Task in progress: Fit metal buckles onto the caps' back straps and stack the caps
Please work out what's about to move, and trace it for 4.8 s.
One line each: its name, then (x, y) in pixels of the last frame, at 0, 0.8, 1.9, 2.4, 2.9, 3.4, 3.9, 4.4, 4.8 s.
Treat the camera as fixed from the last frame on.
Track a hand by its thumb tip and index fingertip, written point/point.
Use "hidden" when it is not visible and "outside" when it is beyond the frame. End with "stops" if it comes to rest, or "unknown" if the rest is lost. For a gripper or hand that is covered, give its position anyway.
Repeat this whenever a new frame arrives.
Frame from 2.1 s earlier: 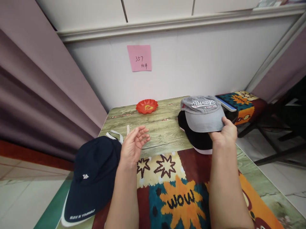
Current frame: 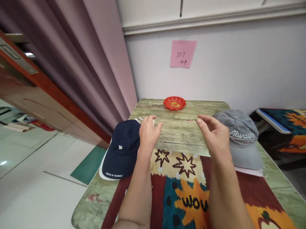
navy baseball cap: (123, 146) (131, 141) (187, 117) (184, 129) (184, 136) (183, 137) (185, 136) stops
left hand: (162, 123)/(158, 119) (124, 125)/(124, 127) (173, 126)/(176, 127) (171, 138)/(175, 140) (181, 131)/(179, 124) (173, 138)/(174, 133) (176, 131)/(176, 121) (177, 130)/(180, 121) (184, 129)/(183, 126)
right hand: (199, 119)/(199, 117) (200, 120)/(200, 120) (207, 116)/(202, 116) (194, 126)/(194, 129) (187, 128)/(191, 127) (192, 127)/(192, 126) (199, 118)/(195, 122) (190, 125)/(189, 125) (191, 125)/(191, 128)

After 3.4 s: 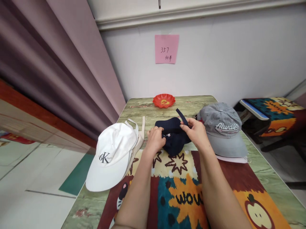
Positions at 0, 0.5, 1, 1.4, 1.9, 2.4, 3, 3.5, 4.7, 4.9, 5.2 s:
left hand: (163, 138)/(165, 132) (165, 131)/(164, 120) (166, 130)/(168, 121) (173, 128)/(171, 125) (169, 126)/(167, 126) (171, 125)/(172, 121) (168, 123)/(168, 123) (162, 124)/(161, 124) (168, 124)/(165, 124) stops
right hand: (181, 125)/(181, 124) (186, 116)/(183, 120) (178, 124)/(178, 124) (179, 123)/(180, 126) (174, 123)/(173, 125) (172, 124)/(172, 127) (170, 122)/(171, 128) (175, 120)/(173, 124) stops

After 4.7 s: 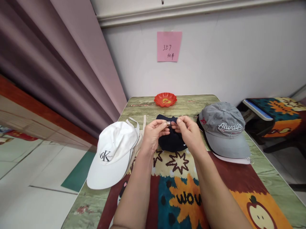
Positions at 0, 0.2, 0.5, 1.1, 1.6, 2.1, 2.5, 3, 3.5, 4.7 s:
left hand: (169, 123)/(166, 123) (170, 124)/(167, 125) (169, 124)/(167, 125) (173, 128)/(170, 123) (170, 124)/(171, 121) (170, 125)/(165, 123) (164, 120)/(162, 121) stops
right hand: (177, 119)/(176, 124) (177, 118)/(176, 123) (177, 117)/(177, 122) (180, 116)/(180, 121) (180, 115)/(180, 121) (176, 117)/(176, 122) (174, 118)/(175, 124) (171, 123)/(171, 127) (171, 123)/(172, 127) (171, 126)/(171, 130)

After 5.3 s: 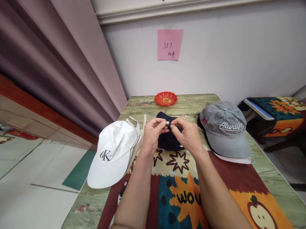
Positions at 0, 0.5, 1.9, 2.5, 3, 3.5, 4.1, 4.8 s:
right hand: (173, 126)/(170, 127) (174, 127)/(172, 129) (173, 127)/(173, 128) (173, 128)/(173, 129) (176, 127)/(174, 129) (174, 127)/(173, 131) (175, 128)/(176, 132) (176, 127)/(176, 132)

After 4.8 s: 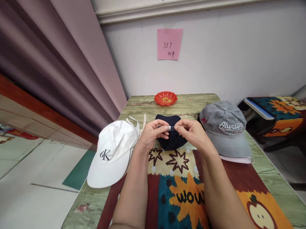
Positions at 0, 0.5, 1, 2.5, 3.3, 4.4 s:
right hand: (175, 127)/(176, 132) (175, 128)/(174, 132) (171, 128)/(173, 129) (170, 131)/(170, 125) (170, 129)/(170, 125) (170, 130)/(170, 134)

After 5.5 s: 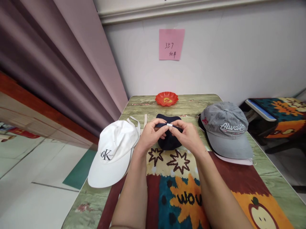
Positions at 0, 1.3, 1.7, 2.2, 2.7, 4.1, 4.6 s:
navy baseball cap: (169, 134) (170, 133) (170, 134) (169, 134) (169, 133) (174, 136) (180, 130)
left hand: (170, 126)/(167, 124) (167, 131)/(166, 131) (167, 132)/(165, 132) (166, 132)/(164, 133) (161, 135)/(161, 130) (139, 119)/(157, 113) (158, 117)/(168, 117)
right hand: (169, 127)/(169, 128) (176, 128)/(176, 134) (176, 131)/(179, 137) (176, 131)/(178, 136) (181, 130)/(180, 134) (196, 118)/(187, 112) (198, 115)/(191, 110)

